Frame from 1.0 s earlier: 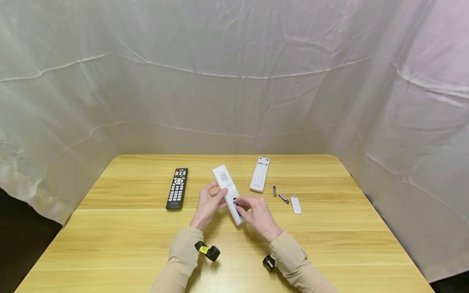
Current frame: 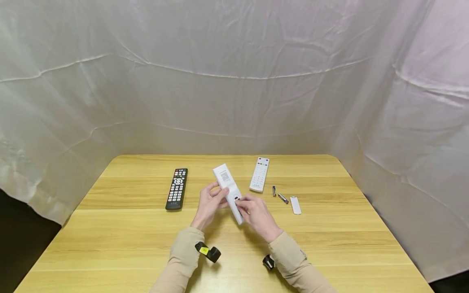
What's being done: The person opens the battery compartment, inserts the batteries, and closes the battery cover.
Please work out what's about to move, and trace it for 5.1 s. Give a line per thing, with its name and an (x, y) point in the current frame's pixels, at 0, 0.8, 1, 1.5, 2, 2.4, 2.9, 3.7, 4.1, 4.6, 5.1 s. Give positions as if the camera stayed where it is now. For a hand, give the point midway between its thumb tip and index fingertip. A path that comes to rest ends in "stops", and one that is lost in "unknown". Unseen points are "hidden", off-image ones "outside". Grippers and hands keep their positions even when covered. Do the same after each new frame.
right hand: (237, 207) (237, 207) (238, 207) (238, 206) (239, 204) (246, 198) (260, 192) (283, 187) (292, 190) (294, 196) (293, 200)

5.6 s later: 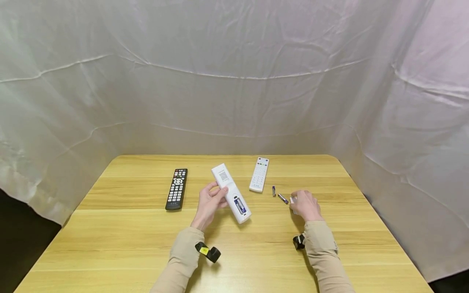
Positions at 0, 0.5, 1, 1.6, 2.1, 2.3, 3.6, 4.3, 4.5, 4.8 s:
white battery cover: (293, 202) (293, 202) (294, 199) (291, 189) (284, 184) (280, 183) (250, 192) (241, 198) stops
right hand: (293, 201) (295, 201) (295, 199) (293, 186) (284, 181) (280, 181) (248, 191) (239, 198) stops

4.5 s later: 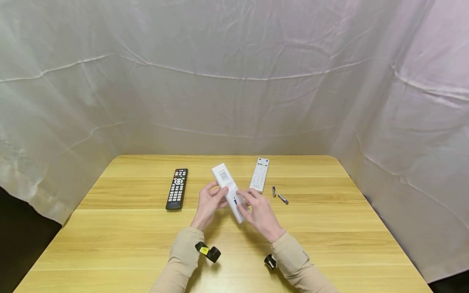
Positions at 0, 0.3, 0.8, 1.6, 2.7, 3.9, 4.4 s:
right hand: (239, 200) (239, 201) (238, 203) (238, 203) (237, 202) (246, 194) (252, 193)

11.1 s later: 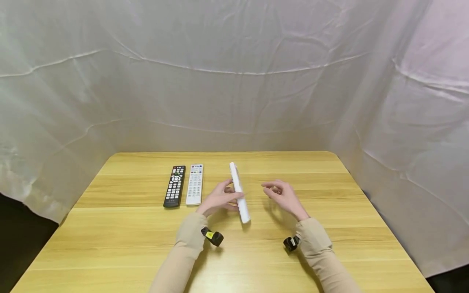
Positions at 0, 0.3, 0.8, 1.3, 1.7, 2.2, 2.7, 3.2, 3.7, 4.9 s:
left hand: (242, 187) (240, 189) (235, 185) stops
right hand: (264, 187) (261, 186) (258, 185) (247, 191) (240, 195) (240, 197) (240, 198) stops

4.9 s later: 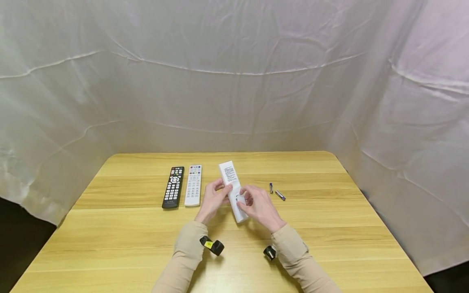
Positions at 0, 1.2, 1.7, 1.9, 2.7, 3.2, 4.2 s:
white battery cover: (243, 203) (254, 199) (257, 206) (258, 208) (261, 212) stops
right hand: (241, 201) (252, 197) (256, 202) (257, 203) (259, 208) (259, 208) (278, 191)

